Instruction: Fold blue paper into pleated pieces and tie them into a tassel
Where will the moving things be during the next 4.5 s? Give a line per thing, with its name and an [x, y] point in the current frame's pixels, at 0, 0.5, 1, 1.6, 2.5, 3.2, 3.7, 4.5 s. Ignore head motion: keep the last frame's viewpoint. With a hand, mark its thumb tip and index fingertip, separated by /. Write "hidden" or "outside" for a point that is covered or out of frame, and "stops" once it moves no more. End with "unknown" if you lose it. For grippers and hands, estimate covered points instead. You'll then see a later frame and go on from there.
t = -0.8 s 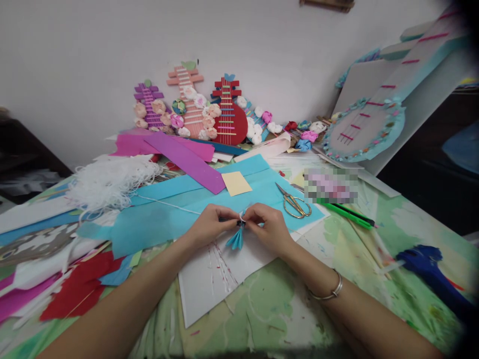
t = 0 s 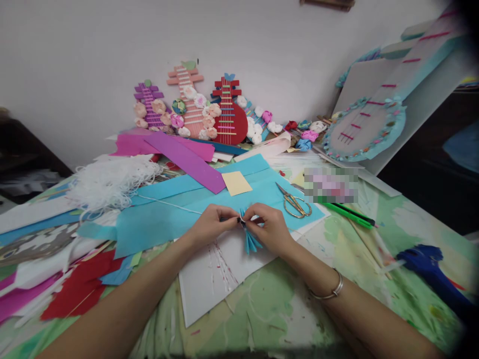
pleated blue paper: [247, 231] [250, 226] [249, 222] [240, 227] [239, 235] [245, 237] stops
left hand: [241, 221]/[243, 224] [236, 218]/[239, 222] [233, 220]/[237, 222] [232, 219]/[233, 222] [236, 222]/[240, 225] [236, 221]/[239, 226] [241, 222]/[235, 228] [242, 223]/[243, 228]
right hand: [248, 221]/[244, 224] [244, 216]/[249, 218] [246, 216]/[256, 218] [246, 221]/[255, 221] [242, 220]/[248, 220] [245, 222]/[244, 222] [240, 225]/[243, 226] [243, 223]/[245, 221]

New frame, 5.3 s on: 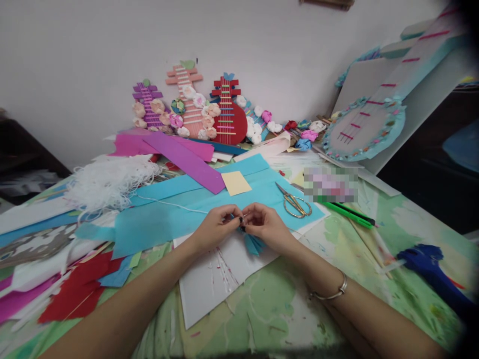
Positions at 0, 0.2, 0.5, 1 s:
pleated blue paper: [249, 236] [248, 237] [243, 232] [243, 225]
right hand: [243, 230]/[242, 217] [242, 228]/[243, 218] [244, 224]/[243, 220] [248, 220]/[243, 223]

